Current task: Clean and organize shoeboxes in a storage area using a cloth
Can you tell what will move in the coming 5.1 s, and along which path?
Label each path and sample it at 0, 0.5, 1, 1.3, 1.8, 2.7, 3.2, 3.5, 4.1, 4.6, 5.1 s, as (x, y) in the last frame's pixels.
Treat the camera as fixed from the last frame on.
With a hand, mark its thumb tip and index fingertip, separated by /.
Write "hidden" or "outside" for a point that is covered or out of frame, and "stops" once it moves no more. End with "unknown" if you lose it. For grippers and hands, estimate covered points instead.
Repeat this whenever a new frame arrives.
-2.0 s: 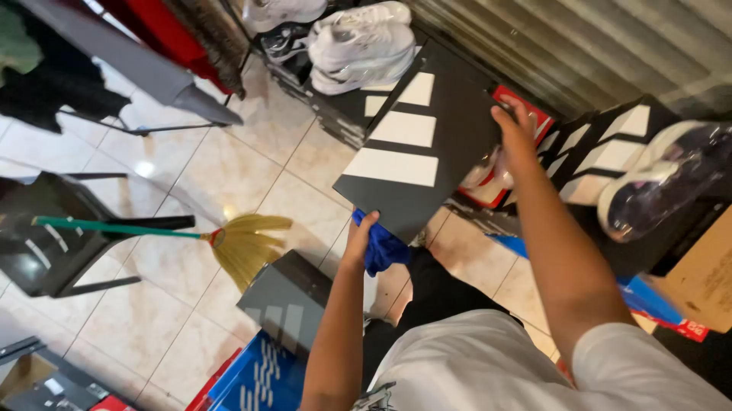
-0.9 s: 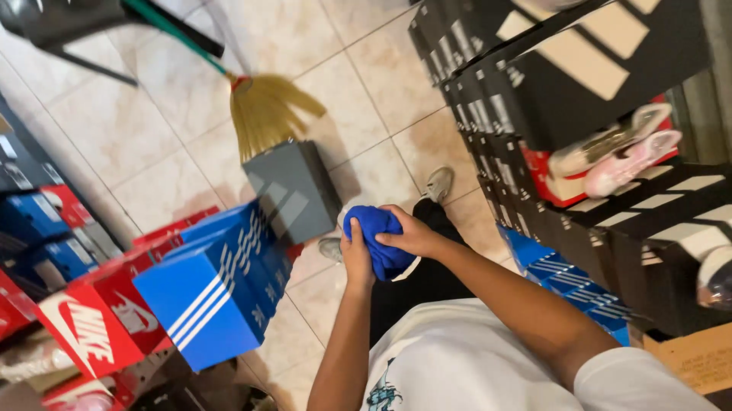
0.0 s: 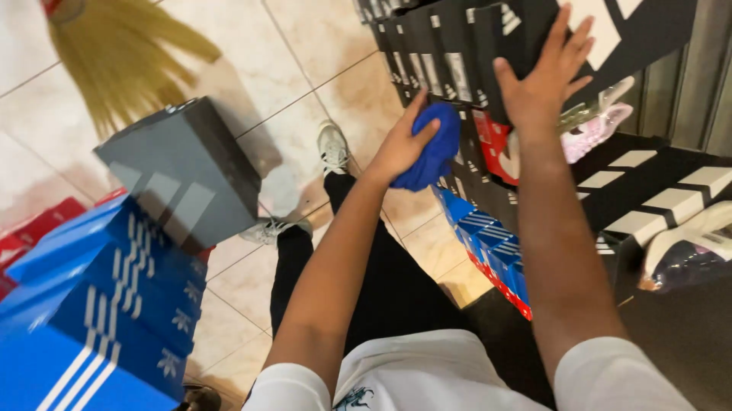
blue cleaning cloth: (432, 146) (473, 110) (256, 194) (180, 217) (176, 193) (137, 156) (151, 177) (127, 157) (216, 116) (246, 200) (272, 213)
black shoebox with white stripes: (606, 40) (612, 21) hidden hidden hidden hidden hidden hidden hidden hidden hidden
left hand: (436, 126)/(426, 90) (480, 86)/(475, 59) (227, 177)/(230, 166) (174, 236)/(175, 224) (192, 237)/(184, 237) (218, 229)/(226, 235) (216, 219)/(230, 225) (200, 223)/(206, 236) (206, 216)/(202, 232) (209, 214)/(206, 231) (215, 214)/(211, 233)
right hand: (499, 63)/(566, 11) (493, 58)/(563, 2) (253, 200)/(252, 168) (174, 225)/(164, 192) (199, 236)/(175, 230) (109, 176)/(107, 164) (160, 221)/(160, 208) (89, 158)/(92, 147) (190, 93)/(208, 91) (218, 176)/(257, 183) (255, 187)/(268, 189)

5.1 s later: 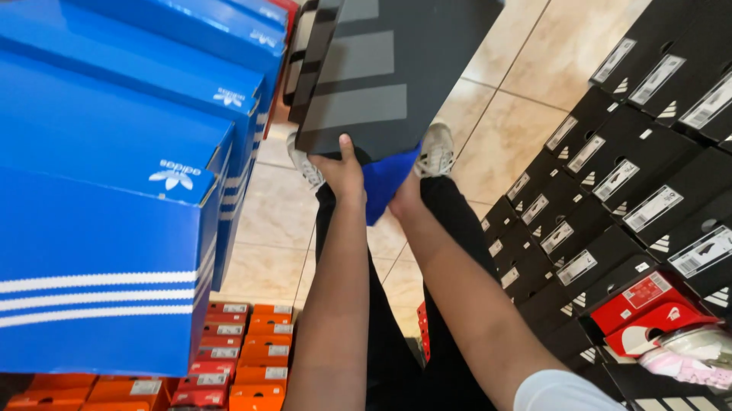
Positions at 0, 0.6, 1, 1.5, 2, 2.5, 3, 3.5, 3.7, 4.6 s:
blue cleaning cloth: (388, 180) (325, 204) (354, 163) (405, 177) (329, 165) (322, 204) (400, 266) (508, 122) (512, 108) (471, 70)
dark shoebox with grey stripes: (395, 66) (395, 66) (395, 66) (395, 66) (395, 66) (395, 107) (440, 101) (441, 97) (445, 94) (436, 97)
left hand: (350, 137)/(316, 145) (316, 205)/(299, 197) (327, 145)/(341, 133) (368, 167)/(392, 154) (318, 148)/(307, 147) (374, 245)/(363, 262) (299, 252)/(343, 191) (533, 203)/(521, 163) (513, 155)/(512, 137) (469, 105)/(475, 91)
right hand: (406, 145)/(399, 152) (364, 222)/(342, 190) (384, 122)/(427, 57) (379, 119)/(426, 55) (385, 121)/(427, 55) (535, 119)/(551, 68) (530, 150)/(592, 118) (535, 147)/(555, 120) (532, 148)/(555, 118) (511, 187)/(543, 130)

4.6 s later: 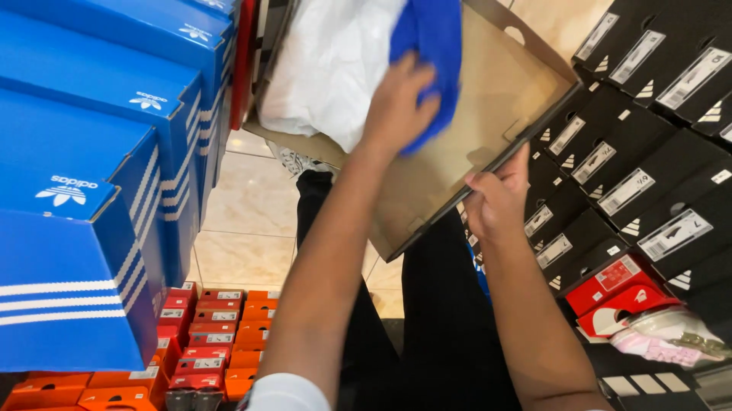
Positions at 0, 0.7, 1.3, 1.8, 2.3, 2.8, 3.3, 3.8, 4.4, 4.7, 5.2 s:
blue cleaning cloth: (429, 63) (410, 89) (269, 241) (308, 120) (384, 268) outside outside outside outside outside outside
dark shoebox with grey stripes: (395, 91) (410, 102) (350, 78) (362, 75) (461, 169) (661, 345) outside outside outside outside outside
left hand: (430, 99)/(433, 85) (417, 112)/(417, 91) (290, 252)/(284, 253) (321, 96)/(289, 62) (420, 250)/(388, 189) outside outside outside outside outside outside
right hand: (471, 183)/(502, 124) (484, 183)/(515, 121) (335, 104)/(339, 59) (385, 104)/(385, 86) (480, 229)/(505, 186) outside/(651, 385) outside outside outside outside outside

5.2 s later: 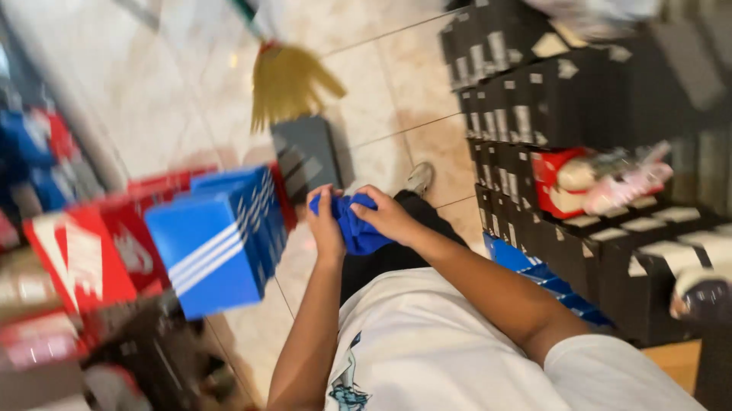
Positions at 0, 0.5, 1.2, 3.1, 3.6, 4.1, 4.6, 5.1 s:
blue cleaning cloth: (356, 223) (301, 175) (302, 132) (315, 128) (346, 183) (348, 231) (325, 218) (317, 204)
left hand: (326, 188)/(331, 186) (290, 188)/(290, 180) (322, 193)/(302, 192) (324, 195)/(295, 194) (326, 199)/(296, 196) (317, 196)/(297, 193) (312, 217)/(320, 217) (301, 211)/(308, 203)
right hand: (350, 209)/(350, 198) (295, 172)/(293, 161) (297, 150)/(285, 135) (306, 112)/(305, 112) (343, 163)/(348, 173) (346, 224)/(348, 222) (317, 173)/(305, 152) (328, 173)/(310, 141)

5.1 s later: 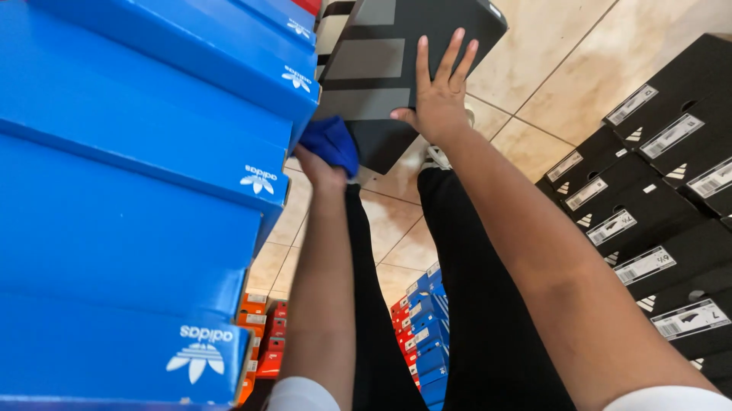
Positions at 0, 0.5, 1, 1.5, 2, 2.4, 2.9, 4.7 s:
blue cleaning cloth: (331, 144) (349, 126) (394, 15) (344, 89) (460, 194) (510, 86) (500, 127) (345, 151)
dark shoebox with grey stripes: (403, 74) (403, 74) (403, 74) (403, 74) (451, 107) (454, 108) (460, 112) (407, 80)
left hand: (297, 139)/(314, 125) (320, 76)/(321, 84) outside/(363, 4) (365, 88)/(323, 66) (473, 202)/(465, 187) (556, 121)/(554, 91) (496, 197)/(499, 165) (353, 140)/(340, 144)
right hand: (390, 114)/(424, 43) (390, 115)/(425, 45) (390, 115)/(422, 48) (405, 102)/(455, 52) (516, 156)/(576, 140) (531, 161)/(564, 136) (548, 158)/(559, 134) (452, 36)/(477, 28)

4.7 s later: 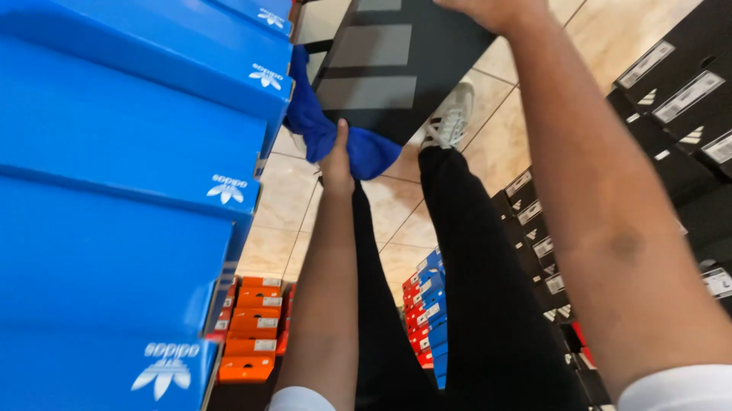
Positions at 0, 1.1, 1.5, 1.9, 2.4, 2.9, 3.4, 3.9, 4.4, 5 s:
blue cleaning cloth: (337, 137) (363, 336) outside outside outside outside outside outside (412, 151) (397, 26)
dark shoebox with grey stripes: (395, 57) (576, 330) outside outside outside outside outside hidden hidden hidden
left hand: (344, 125)/(333, 129) (397, 376)/(380, 327) outside outside outside outside outside outside (332, 190)/(316, 172) (325, 60)/(305, 43)
right hand: (439, 4)/outside (705, 405)/(719, 301) outside outside outside outside outside outside (417, 170)/(435, 131) (367, 57)/(352, 20)

